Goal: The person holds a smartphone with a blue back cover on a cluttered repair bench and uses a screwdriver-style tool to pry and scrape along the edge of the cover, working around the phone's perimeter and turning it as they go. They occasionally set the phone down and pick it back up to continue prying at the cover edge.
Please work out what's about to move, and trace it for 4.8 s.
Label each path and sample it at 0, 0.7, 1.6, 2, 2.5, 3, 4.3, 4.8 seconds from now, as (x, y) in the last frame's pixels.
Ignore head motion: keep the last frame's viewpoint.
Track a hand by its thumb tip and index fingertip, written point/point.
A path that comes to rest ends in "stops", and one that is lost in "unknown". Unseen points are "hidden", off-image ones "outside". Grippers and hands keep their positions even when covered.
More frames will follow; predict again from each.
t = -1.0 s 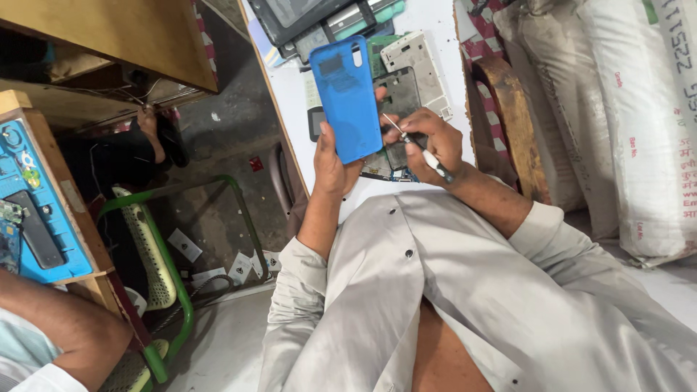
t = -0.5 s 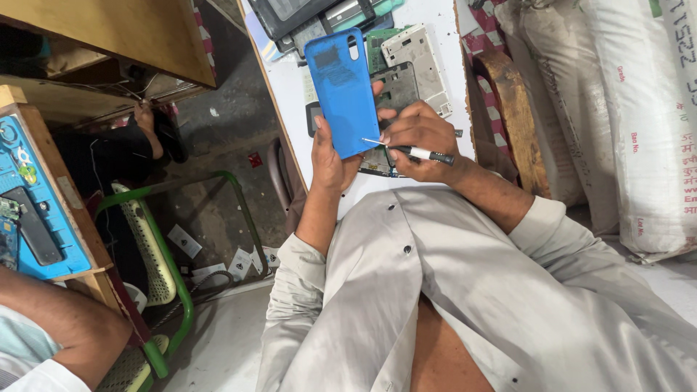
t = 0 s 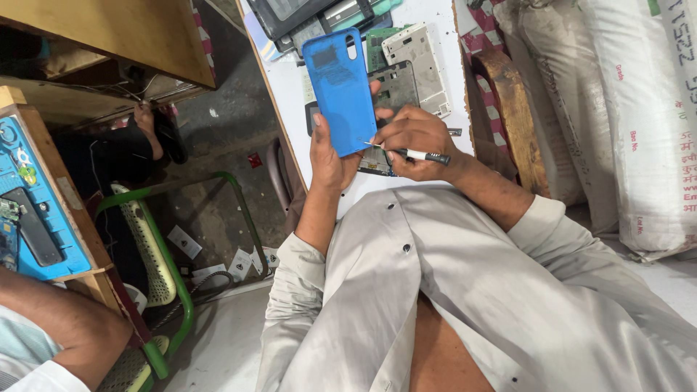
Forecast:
blue phone back cover: (341, 93) (340, 92) (338, 94) (339, 95) (335, 96) (335, 95) (303, 101) (306, 108)
black and white screwdriver: (411, 154) (410, 145) (407, 147) (406, 148) (404, 149) (405, 147) (400, 143) (399, 144)
left hand: (307, 101)/(365, 62) (308, 99)/(367, 66) (307, 98)/(365, 66) (309, 100)/(364, 65) (307, 104)/(359, 69) (307, 102)/(360, 68) (316, 103)/(323, 51) (320, 101)/(324, 48)
right hand: (387, 149)/(384, 144) (384, 144)/(382, 138) (380, 147)/(379, 141) (380, 149)/(375, 141) (378, 150)/(373, 142) (377, 149)/(374, 141) (376, 138)/(372, 129) (377, 139)/(372, 128)

